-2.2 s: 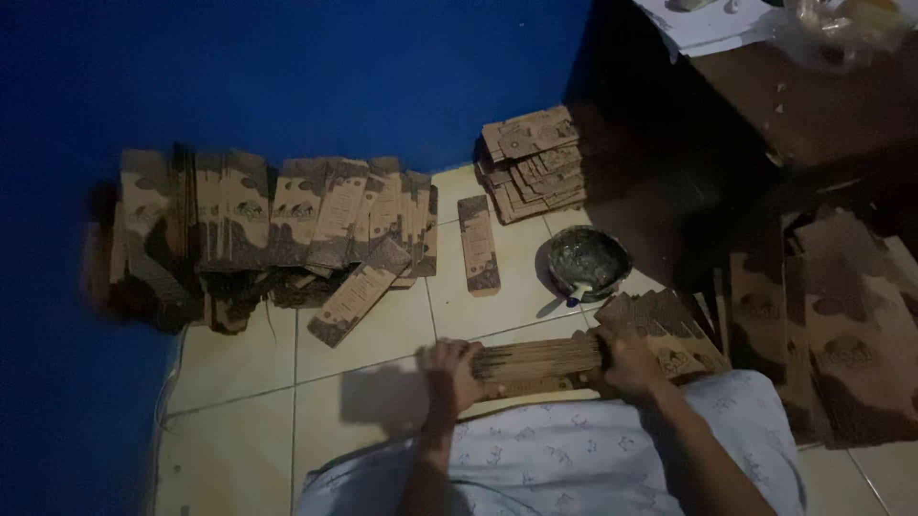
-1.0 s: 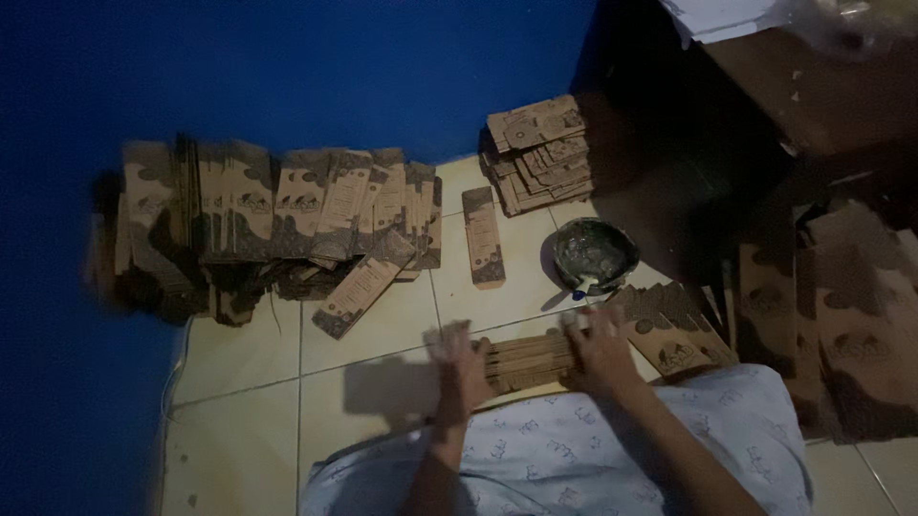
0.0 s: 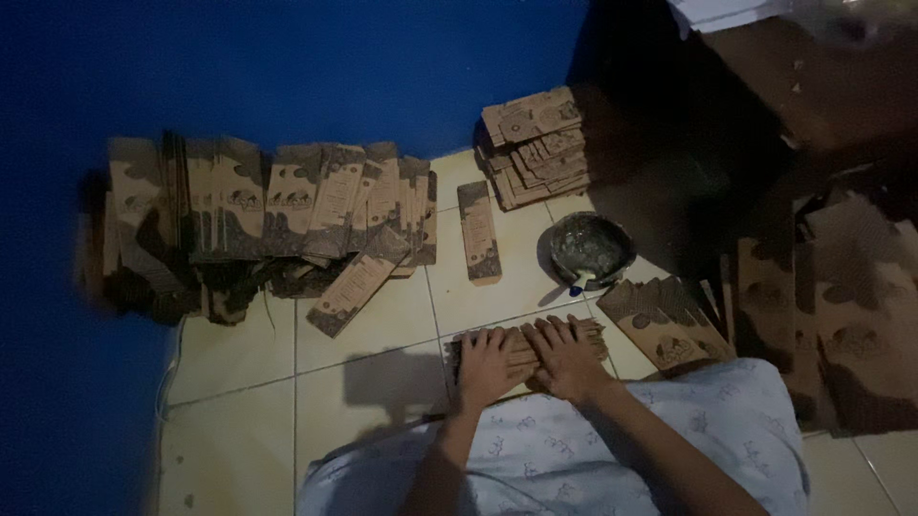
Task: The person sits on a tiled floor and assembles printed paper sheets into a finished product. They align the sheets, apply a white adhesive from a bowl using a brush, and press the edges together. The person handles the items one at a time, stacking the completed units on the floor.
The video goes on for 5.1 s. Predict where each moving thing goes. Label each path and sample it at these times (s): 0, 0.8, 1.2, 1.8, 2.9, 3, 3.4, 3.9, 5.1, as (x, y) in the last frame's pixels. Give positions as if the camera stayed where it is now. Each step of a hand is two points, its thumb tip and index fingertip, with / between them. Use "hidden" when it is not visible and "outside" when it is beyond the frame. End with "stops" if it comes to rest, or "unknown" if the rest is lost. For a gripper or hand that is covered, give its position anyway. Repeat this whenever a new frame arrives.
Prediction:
left hand: (528, 371)/(508, 332) (513, 359)/(519, 341) (501, 364)/(503, 353) (478, 370)/(475, 353) (502, 367)/(507, 353) (503, 364)/(506, 345) (534, 375)/(539, 339) (519, 353)/(526, 341) (511, 361)/(518, 346)
right hand: (537, 372)/(528, 325) (541, 362)/(532, 341) (521, 368)/(511, 341) (522, 363)/(514, 344) (579, 343)/(566, 336) (583, 355)/(571, 331) (580, 341)/(572, 341) (595, 340)/(573, 341) (544, 365)/(537, 350)

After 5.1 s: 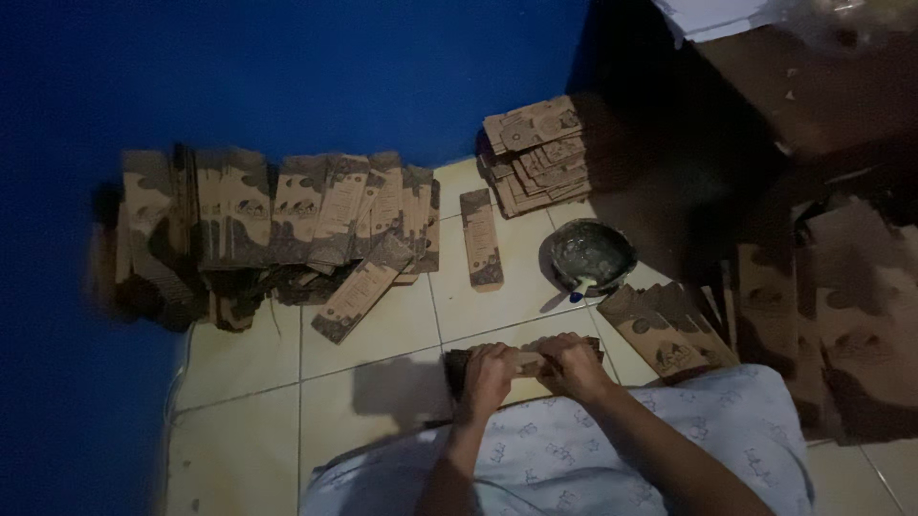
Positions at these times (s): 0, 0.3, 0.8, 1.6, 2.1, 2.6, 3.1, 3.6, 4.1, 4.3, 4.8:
left hand: (511, 367)/(517, 351) (502, 366)/(513, 350) (493, 374)/(491, 363) (467, 381)/(461, 363) (491, 370)/(488, 369) (498, 371)/(500, 367) (507, 378)/(504, 360) (499, 412)/(491, 375) (498, 401)/(496, 350) (503, 398)/(500, 345) (503, 393)/(498, 337)
right hand: (544, 371)/(536, 356) (532, 370)/(522, 352) (524, 368)/(513, 351) (530, 375)/(520, 352) (531, 376)/(518, 354) (550, 370)/(535, 343) (566, 370)/(559, 348) (560, 393)/(544, 352) (564, 390)/(549, 353) (568, 389)/(550, 351) (582, 367)/(582, 331)

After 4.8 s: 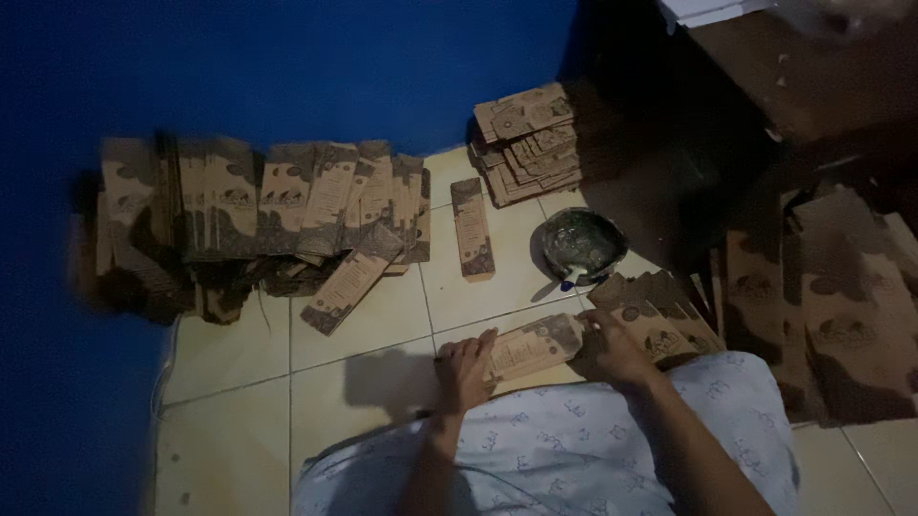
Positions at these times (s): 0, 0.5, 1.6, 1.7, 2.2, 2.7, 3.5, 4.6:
stack of printed brown paper sleeves: (516, 353) (509, 354) (508, 344) (506, 344) (505, 347) (505, 347) (502, 344) (498, 349)
left hand: (497, 384)/(492, 328) (490, 388)/(478, 335) (479, 383)/(472, 330) (481, 385)/(469, 330) (472, 385)/(469, 334) (472, 384)/(471, 333) (466, 385)/(461, 339) (461, 395)/(452, 342)
right hand: (575, 357)/(576, 322) (584, 334)/(581, 334) (584, 337)/(584, 335) (584, 342)/(585, 339) (582, 340)/(588, 337) (584, 336)/(588, 339) (582, 335)/(575, 323) (577, 330)/(577, 326)

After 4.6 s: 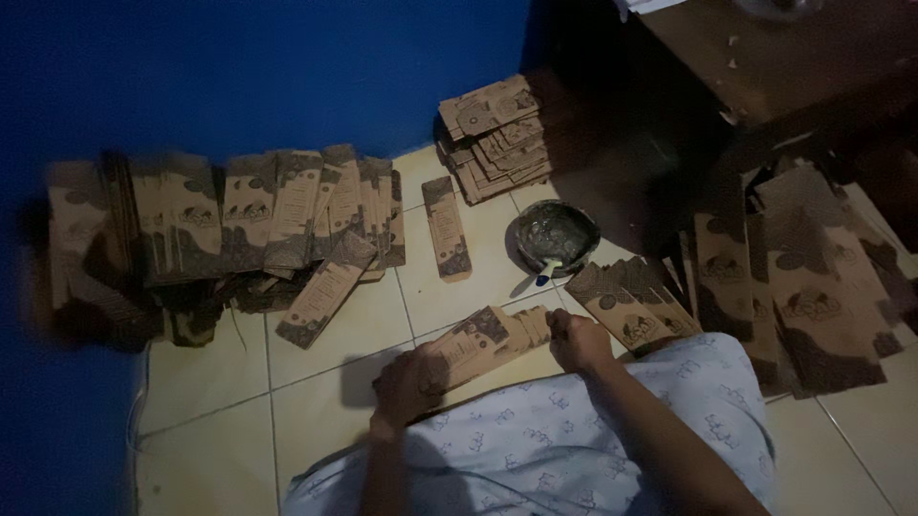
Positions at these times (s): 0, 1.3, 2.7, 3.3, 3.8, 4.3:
right hand: (552, 325)/(552, 321) (545, 334)/(532, 324) (539, 344)/(525, 329) (535, 342)/(526, 329) (531, 347)/(517, 334) (527, 347)/(519, 331)

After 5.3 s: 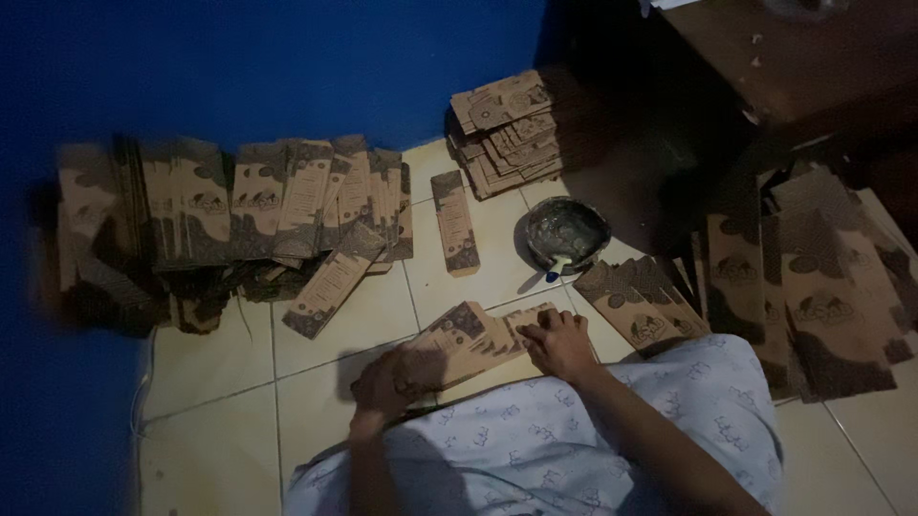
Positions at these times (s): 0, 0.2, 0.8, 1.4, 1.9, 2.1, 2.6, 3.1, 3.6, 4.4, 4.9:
left hand: (424, 386)/(408, 345) (431, 383)/(417, 350) (433, 386)/(426, 328) (443, 387)/(429, 330) (442, 386)/(433, 331) (442, 387)/(433, 331) (433, 389)/(421, 336) (426, 394)/(418, 340) (428, 394)/(421, 336) (429, 391)/(416, 334) (420, 396)/(408, 339)

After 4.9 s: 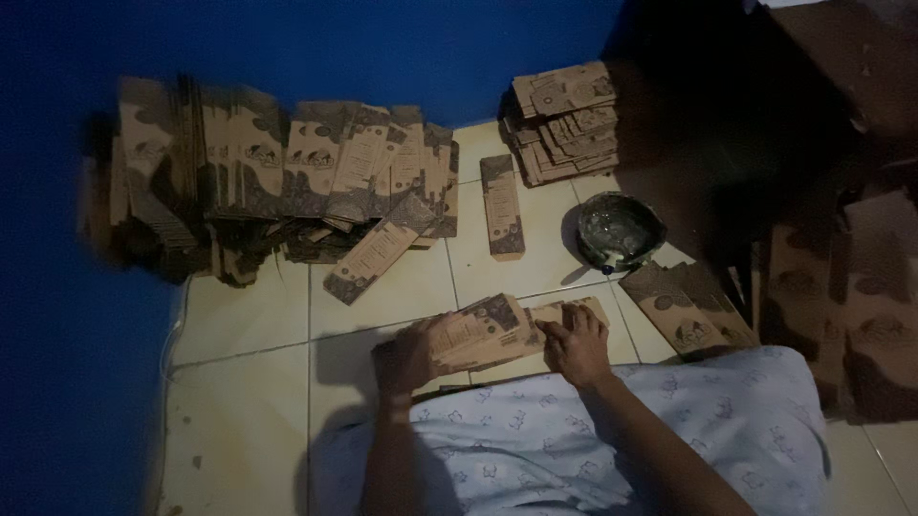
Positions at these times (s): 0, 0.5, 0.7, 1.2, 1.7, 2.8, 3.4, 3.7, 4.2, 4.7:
left hand: (454, 375)/(449, 316) (429, 378)/(423, 320) (432, 380)/(430, 322) (443, 363)/(440, 316) (443, 373)/(434, 317) (420, 369)/(414, 334) (436, 370)/(425, 324) (442, 377)/(426, 323) (441, 370)/(430, 322) (445, 385)/(432, 317)
right hand: (552, 343)/(541, 324) (549, 340)/(541, 324) (545, 338)/(542, 322) (545, 343)/(538, 320) (542, 344)/(535, 322) (539, 343)/(530, 325) (534, 343)/(530, 322) (534, 344)/(525, 324) (528, 344)/(525, 324) (530, 347)/(520, 331)

